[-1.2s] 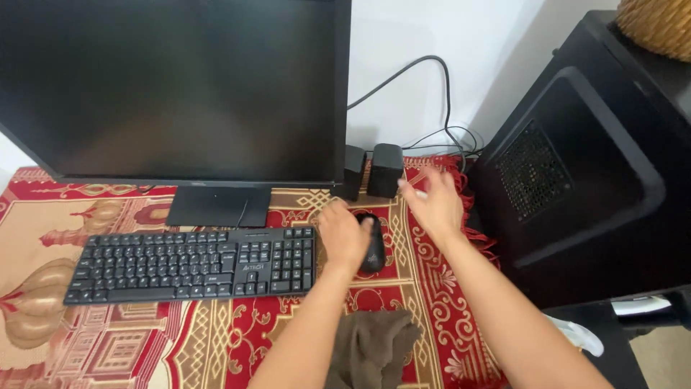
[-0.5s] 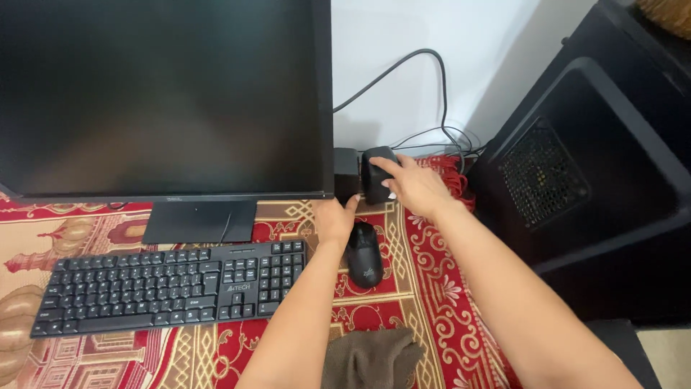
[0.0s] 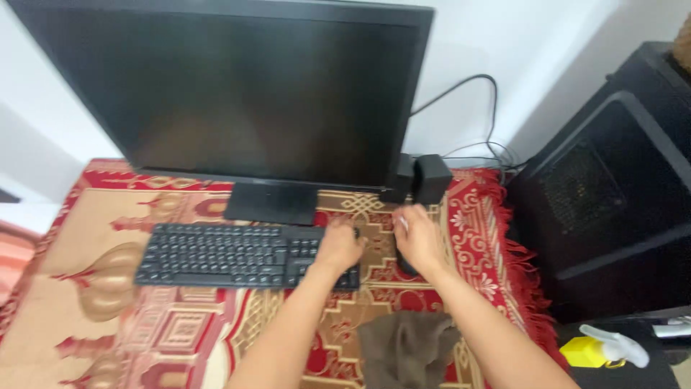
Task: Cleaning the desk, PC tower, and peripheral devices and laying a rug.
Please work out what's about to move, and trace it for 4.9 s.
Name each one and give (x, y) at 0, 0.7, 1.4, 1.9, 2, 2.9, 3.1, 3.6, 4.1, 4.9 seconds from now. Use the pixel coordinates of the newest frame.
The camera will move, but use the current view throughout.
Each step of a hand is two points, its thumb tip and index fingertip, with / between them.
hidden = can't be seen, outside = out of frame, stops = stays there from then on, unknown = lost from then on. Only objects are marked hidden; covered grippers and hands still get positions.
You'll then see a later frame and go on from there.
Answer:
brown cleaning cloth: (406, 348) (406, 348) (406, 348) (406, 348) (418, 342) (271, 195) (293, 198) (311, 194) (328, 191) (339, 196)
small white wad of tissue: (404, 224) (382, 297) (409, 255) (346, 301) (332, 312) hidden hidden hidden hidden hidden
left hand: (365, 239)/(350, 219) (161, 252)/(151, 252) (195, 244)/(168, 227) (323, 281)/(342, 282) (326, 293)/(337, 286) (192, 240)/(192, 229) (167, 213)/(173, 211) (188, 202)/(197, 195) (235, 202)/(239, 188) (197, 223)/(198, 208)
right hand: (398, 222)/(397, 215) (375, 255)/(382, 264) (412, 245)/(417, 251) (327, 298)/(322, 290) (349, 304)/(351, 298) (259, 221)/(250, 212) (269, 217)/(272, 202) (250, 185)/(258, 181) (304, 202)/(295, 186) (309, 205)/(308, 198)

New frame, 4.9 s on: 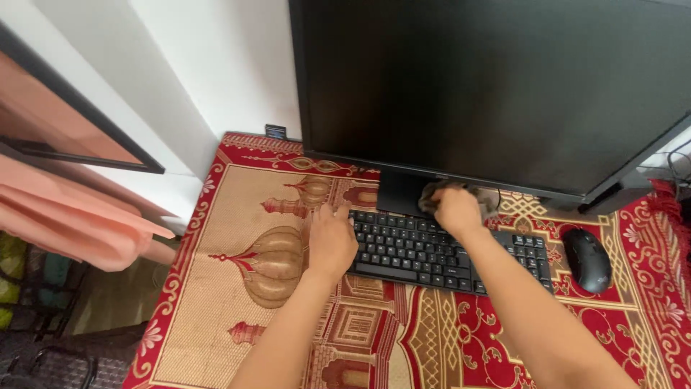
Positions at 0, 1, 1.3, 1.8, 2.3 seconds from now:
brown cleaning cloth: (459, 199) (419, 205) (438, 196) (429, 195) (446, 193)
left hand: (348, 221)/(347, 204) (342, 224)/(340, 212) (333, 229)/(335, 208) (344, 233)/(345, 214) (351, 240)/(352, 219)
right hand: (436, 207)/(433, 198) (399, 217)/(398, 207) (393, 184)/(393, 181) (434, 201)/(429, 194) (447, 197)/(454, 193)

